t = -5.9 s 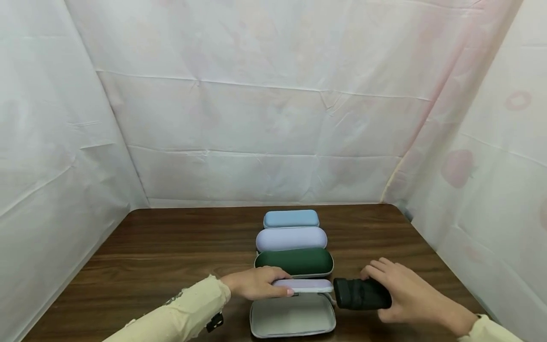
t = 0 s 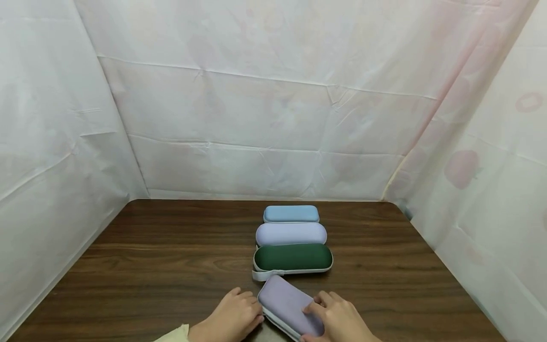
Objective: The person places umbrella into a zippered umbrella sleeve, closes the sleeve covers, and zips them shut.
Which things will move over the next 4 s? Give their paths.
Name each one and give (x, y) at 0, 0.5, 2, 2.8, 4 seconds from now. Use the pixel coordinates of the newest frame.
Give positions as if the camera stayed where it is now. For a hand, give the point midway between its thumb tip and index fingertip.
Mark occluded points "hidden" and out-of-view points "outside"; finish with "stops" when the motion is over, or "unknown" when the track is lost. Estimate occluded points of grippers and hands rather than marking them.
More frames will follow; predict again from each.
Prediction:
mauve rectangular zippered umbrella case: (294, 310) (300, 315) (299, 322) (296, 320) (294, 311)
left hand: (257, 322) (262, 325) (270, 326) (254, 327) (260, 337)
right hand: (301, 329) (297, 309) (294, 309) (312, 320) (307, 316)

